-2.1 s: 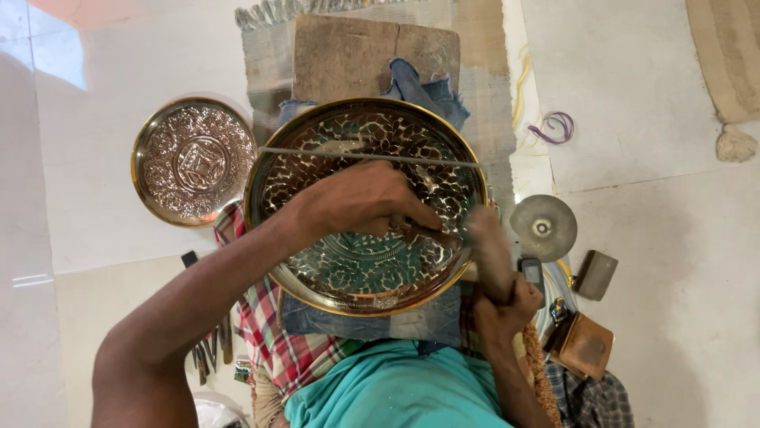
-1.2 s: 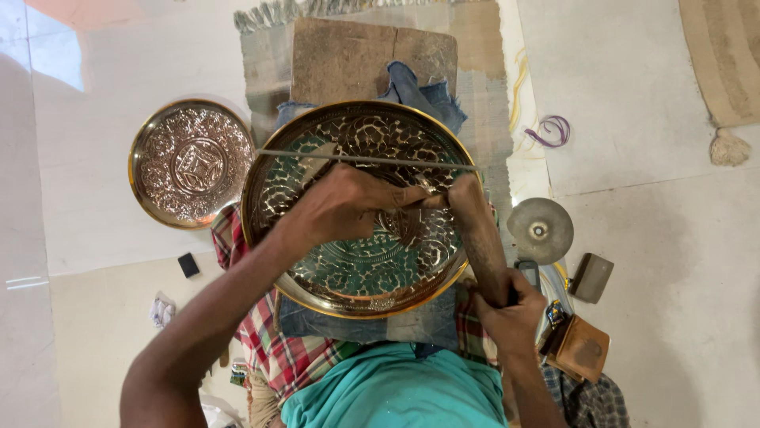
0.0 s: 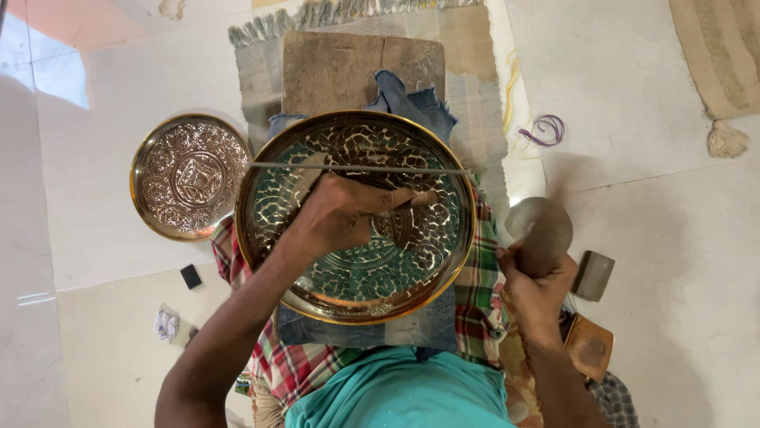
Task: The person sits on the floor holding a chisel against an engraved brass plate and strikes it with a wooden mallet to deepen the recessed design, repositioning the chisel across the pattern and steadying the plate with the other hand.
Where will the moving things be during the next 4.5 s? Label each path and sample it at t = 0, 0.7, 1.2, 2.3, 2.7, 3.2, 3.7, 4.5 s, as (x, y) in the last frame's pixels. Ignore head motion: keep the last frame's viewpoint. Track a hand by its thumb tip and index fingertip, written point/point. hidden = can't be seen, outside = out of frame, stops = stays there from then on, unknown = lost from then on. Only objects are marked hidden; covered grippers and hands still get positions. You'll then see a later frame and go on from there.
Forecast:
wooden mallet: (544, 241) (489, 214) (479, 211) (559, 229) (400, 157) (344, 147) (346, 156) (338, 141)
small metal chisel: (418, 200) (417, 204) (419, 206) (353, 169) (354, 177) (359, 181) hidden hidden
left hand: (378, 205)/(410, 190) (359, 211)/(404, 201) (361, 213)/(410, 199) (364, 187)/(350, 159) (357, 198)/(344, 167) (362, 193)/(346, 168) (375, 189)/(357, 163) (372, 193)/(360, 161)
right hand: (505, 254)/(517, 244) (500, 258)/(511, 244) (496, 267)/(509, 244) (495, 285)/(512, 271) (488, 231)/(480, 181) (465, 194)/(447, 144) (451, 178)/(438, 136) (453, 187)/(445, 138)

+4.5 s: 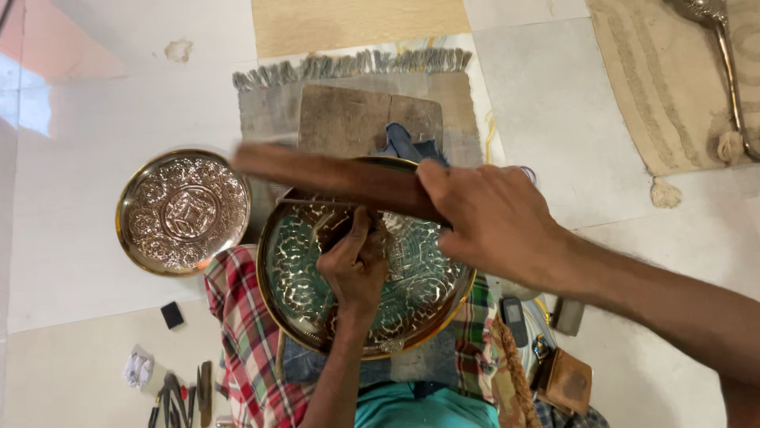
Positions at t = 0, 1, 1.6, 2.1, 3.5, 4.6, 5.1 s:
wooden mallet: (347, 182) (350, 143) (362, 151) (367, 184) (554, 160) (505, 266) (450, 249)
small metal chisel: hidden (379, 209) (382, 210) (382, 221) (272, 290) (398, 245) (401, 254)
left hand: (369, 231)/(363, 201) (363, 243)/(368, 203) (361, 246)/(371, 205) (364, 244)/(377, 206) (294, 305)/(278, 279) (374, 261)/(394, 237) (368, 272)/(394, 246)
right hand: (451, 226)/(444, 183) (448, 218)/(452, 174) (456, 229)/(457, 189) (459, 238)/(459, 191) (487, 242)/(497, 229) (465, 313)/(484, 300) (466, 305)/(483, 285)

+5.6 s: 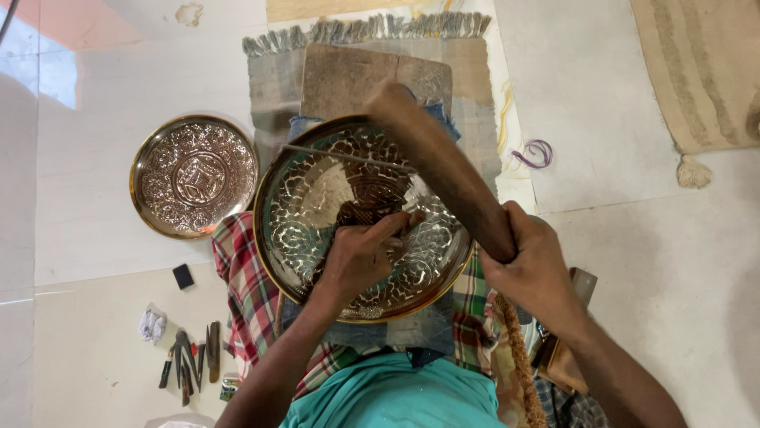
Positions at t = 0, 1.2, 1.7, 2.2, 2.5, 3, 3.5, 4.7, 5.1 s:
wooden mallet: (443, 174) (416, 193) (384, 165) (379, 145) (378, 194) (407, 164) (382, 168) (383, 150) (385, 146)
small metal chisel: (412, 221) (396, 218) (396, 215) (398, 216) (392, 229) (397, 209) (402, 216) stops
left hand: (378, 244)/(407, 216) (377, 237)/(389, 209) (374, 239)/(386, 211) (376, 236)/(388, 213) (377, 241)/(389, 214) (378, 231)/(394, 198) (380, 239)/(394, 214) stops
right hand: (487, 258)/(492, 226) (464, 264)/(467, 220) (481, 244)/(474, 202) (468, 241)/(468, 202) (470, 245)/(467, 204) (448, 252)/(457, 212) (472, 241)/(474, 208) (468, 246)/(471, 205) (465, 244)/(470, 201)

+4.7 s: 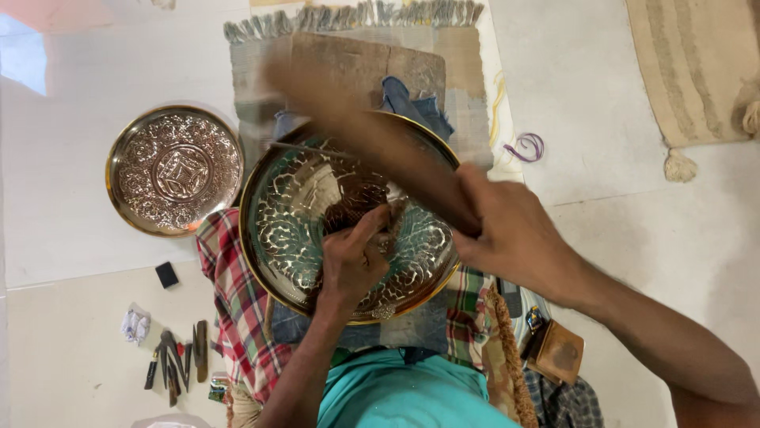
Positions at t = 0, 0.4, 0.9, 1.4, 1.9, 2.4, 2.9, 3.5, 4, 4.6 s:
wooden mallet: (374, 145) (376, 141) (392, 163) (358, 148) (364, 178) (350, 172) (355, 176) (367, 162) (371, 182) (369, 146)
right hand: (461, 244)/(463, 202) (458, 242)/(463, 198) (446, 248)/(450, 199) (440, 225)/(441, 179) (471, 233)/(461, 186) (457, 237)/(450, 184) (460, 242)/(451, 179) (464, 235)/(459, 185) (469, 237)/(466, 190) (438, 225)/(439, 177)

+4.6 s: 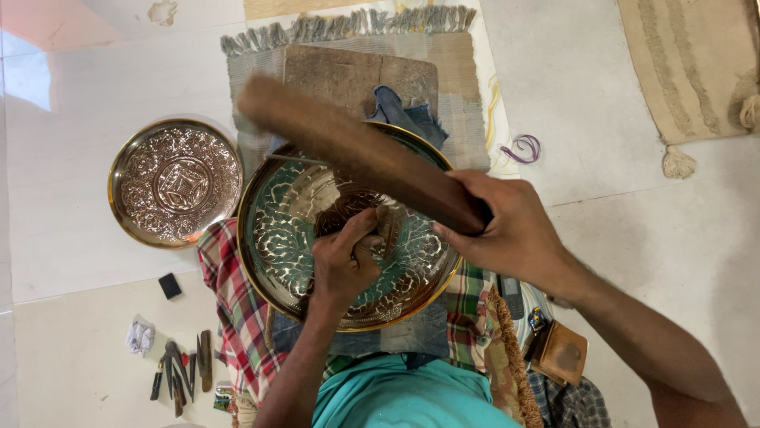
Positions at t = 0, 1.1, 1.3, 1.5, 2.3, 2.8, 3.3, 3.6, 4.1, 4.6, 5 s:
wooden mallet: (365, 155) (352, 160) (353, 190) (353, 194) (358, 186) (356, 190) (414, 170) (429, 175) (368, 179) (352, 132) (356, 186)
small metal chisel: (382, 220) (386, 215) (383, 228) (384, 230) (385, 226) (382, 227) (358, 214) (379, 202) (382, 220) stops
left hand: (362, 231)/(376, 211) (359, 240)/(373, 212) (359, 234)/(372, 218) (361, 236)/(376, 213) (358, 238)/(378, 213) (361, 238)/(377, 211) (364, 225)/(360, 205) (359, 227)/(370, 200) (361, 230)/(371, 207) stops
right hand: (435, 230)/(435, 182) (447, 235)/(447, 186) (451, 238)/(448, 193) (450, 241)/(448, 193) (451, 244)/(450, 195) (448, 243)/(446, 191) (444, 252)/(456, 225) (447, 258)/(459, 230) (441, 247)/(437, 197) (455, 231)/(450, 185) (464, 236)/(453, 185)

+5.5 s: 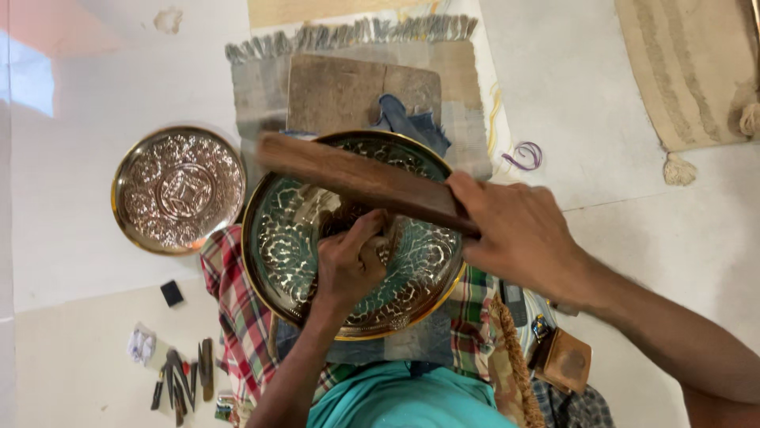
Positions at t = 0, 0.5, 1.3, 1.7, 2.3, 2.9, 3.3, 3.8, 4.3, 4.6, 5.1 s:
wooden mallet: (368, 184) (371, 191) (376, 189) (423, 115) (381, 163) (430, 120) (409, 161) (402, 161) (376, 182) (375, 174) (375, 169)
small metal chisel: (387, 222) (386, 225) (389, 223) (388, 221) (388, 218) (391, 219) (382, 207) (388, 213) (387, 217) (390, 213) (392, 212)
left hand: (364, 238)/(377, 219) (363, 236)/(378, 212) (364, 237)/(383, 212) (362, 238)/(378, 213) (364, 233)/(380, 212) (362, 244)/(381, 214) (367, 226)/(377, 206) (367, 232)/(380, 204) stops
right hand: (467, 245)/(459, 191) (466, 247)/(461, 198) (469, 252)/(463, 198) (462, 227)/(477, 200) (468, 243)/(472, 202) (460, 236)/(468, 194) (446, 252)/(458, 220) (452, 236)/(458, 198) (471, 239)/(465, 193) (470, 236)/(465, 193) (466, 235)/(469, 194)

